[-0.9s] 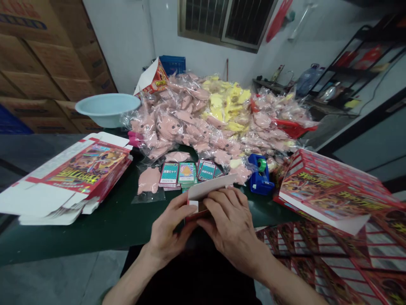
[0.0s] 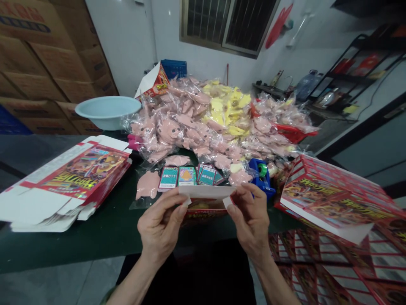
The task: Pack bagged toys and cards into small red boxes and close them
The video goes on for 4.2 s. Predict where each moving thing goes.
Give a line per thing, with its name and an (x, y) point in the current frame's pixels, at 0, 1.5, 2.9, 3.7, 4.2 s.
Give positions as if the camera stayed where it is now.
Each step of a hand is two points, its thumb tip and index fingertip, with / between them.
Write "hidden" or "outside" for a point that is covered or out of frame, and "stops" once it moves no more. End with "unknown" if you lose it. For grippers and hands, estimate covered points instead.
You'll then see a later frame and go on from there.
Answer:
red printed toy box: (206, 205) (206, 208) (203, 212) (205, 219) (208, 224)
left hand: (183, 204)/(184, 195) (189, 207)/(193, 206) (203, 213)/(196, 204) (203, 217)/(196, 209) (204, 224)/(216, 215)
right hand: (232, 203)/(234, 189) (229, 221)/(222, 203) (272, 186)/(271, 185) (225, 228)/(225, 242) (217, 226)/(222, 243)

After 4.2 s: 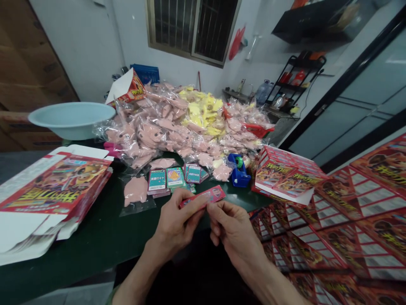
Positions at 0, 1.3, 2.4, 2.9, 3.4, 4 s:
red printed toy box: (203, 201) (305, 179) (287, 178) stops
red printed toy box: (56, 186) hidden (46, 188) (1, 189) (188, 190) (204, 185)
left hand: (198, 209)/(208, 197) (242, 207)/(260, 193) (51, 207)/(36, 195) (45, 215)/outside (181, 205)/(178, 197) (193, 197)/(187, 190)
right hand: (210, 203)/(216, 218) (321, 178)/(314, 167) (114, 168)/(104, 167) (54, 149)/(56, 156) (178, 175)/(176, 184) (215, 178)/(221, 165)

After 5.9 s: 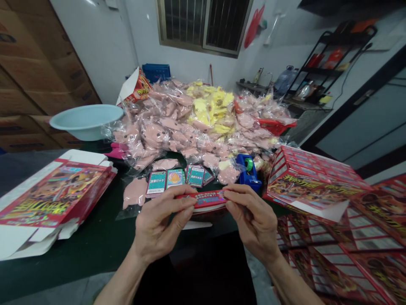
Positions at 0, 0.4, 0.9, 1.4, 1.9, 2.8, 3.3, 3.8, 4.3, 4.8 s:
red printed toy box: (204, 206) (206, 201) (186, 206) (184, 207) (185, 205) (187, 212) (187, 213) (188, 210) (180, 211) (185, 216)
left hand: (185, 210)/(195, 203) (200, 207)/(202, 199) (179, 208)/(181, 202) (178, 211)/(180, 204) (179, 210)/(179, 203) (183, 216)/(177, 205) (178, 221)/(192, 207) (185, 208)/(190, 201) (172, 204)/(177, 194) (153, 218)/(141, 199)
right hand: (231, 206)/(224, 199) (232, 206)/(232, 190) (253, 179)/(256, 178) (255, 172)/(255, 173) (258, 182)/(255, 182) (190, 216)/(190, 233) (186, 217)/(189, 234) (185, 223)/(187, 240) (225, 186)/(224, 178) (215, 217)/(209, 204)

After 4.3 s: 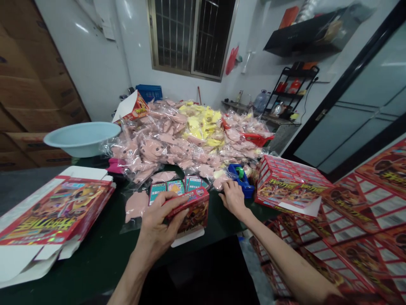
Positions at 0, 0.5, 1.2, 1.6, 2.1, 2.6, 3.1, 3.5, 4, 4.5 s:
red printed toy box: (189, 213) (192, 219) (172, 246) (183, 240) (199, 234) (200, 225) (202, 223) (200, 224) (189, 222) (184, 222)
bagged pink and white toy: (220, 180) (220, 180) (219, 178) (233, 162) (222, 171) (217, 178) (212, 186) (206, 197) (186, 208) (184, 211)
left hand: (181, 209)/(185, 198) (164, 223)/(149, 209) (173, 241)/(165, 238) (184, 230)/(176, 224) (200, 230)/(191, 220) (198, 224)/(190, 215) (200, 225)/(192, 215) (198, 229)/(188, 223) (198, 228)/(185, 217) (193, 230)/(184, 217)
right hand: (222, 193)/(221, 186) (219, 216)/(213, 206) (225, 184)/(218, 180) (240, 156)/(235, 158) (223, 182)/(230, 172) (216, 193)/(224, 184) (228, 191)/(226, 169) (219, 196)/(209, 199) (208, 211)/(190, 208) (195, 226)/(188, 213)

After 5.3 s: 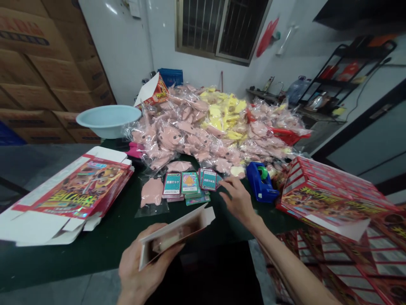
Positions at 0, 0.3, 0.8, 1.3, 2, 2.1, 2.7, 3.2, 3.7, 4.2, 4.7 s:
red printed toy box: (178, 237) (178, 241) (180, 243) (184, 250) (185, 250) (187, 252) (179, 234) (207, 231) (208, 229) (210, 227) (208, 214)
small bunch of printed cards: hidden hidden (212, 168) (189, 173) (187, 176) (189, 178) (207, 162) (237, 196) (227, 204) (216, 204) (207, 204)
left hand: (177, 240)/(165, 228) (179, 245)/(170, 230) (180, 248)/(171, 238) (180, 256)/(176, 239) (181, 259)/(174, 240) (181, 260)/(174, 239) (180, 242)/(167, 233) (207, 240)/(199, 224) (210, 238)/(202, 224) (216, 239)/(208, 220) (208, 224)/(183, 199)
right hand: (223, 190)/(219, 184) (214, 185)/(212, 188) (219, 170)/(216, 171) (189, 192)/(187, 185) (186, 187)/(190, 193) (185, 189)/(189, 194) (215, 162)/(212, 152) (260, 191)/(253, 200) (238, 197)/(239, 184) (235, 224)/(225, 227) (238, 205)/(251, 186)

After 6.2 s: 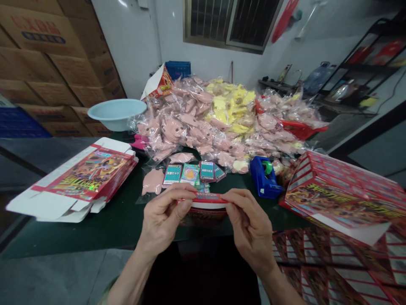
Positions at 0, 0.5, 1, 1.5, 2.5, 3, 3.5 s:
left hand: (189, 202)/(194, 200) (201, 219)/(194, 206) (204, 210)/(196, 200) (203, 213)/(193, 198) (202, 213)/(193, 202) (200, 214)/(210, 203) (197, 212)/(211, 201)
right hand: (229, 208)/(221, 199) (227, 217)/(222, 205) (283, 186)/(281, 183) (276, 176)/(276, 177) (221, 219)/(218, 232) (209, 216)/(215, 232) (230, 231)/(227, 233)

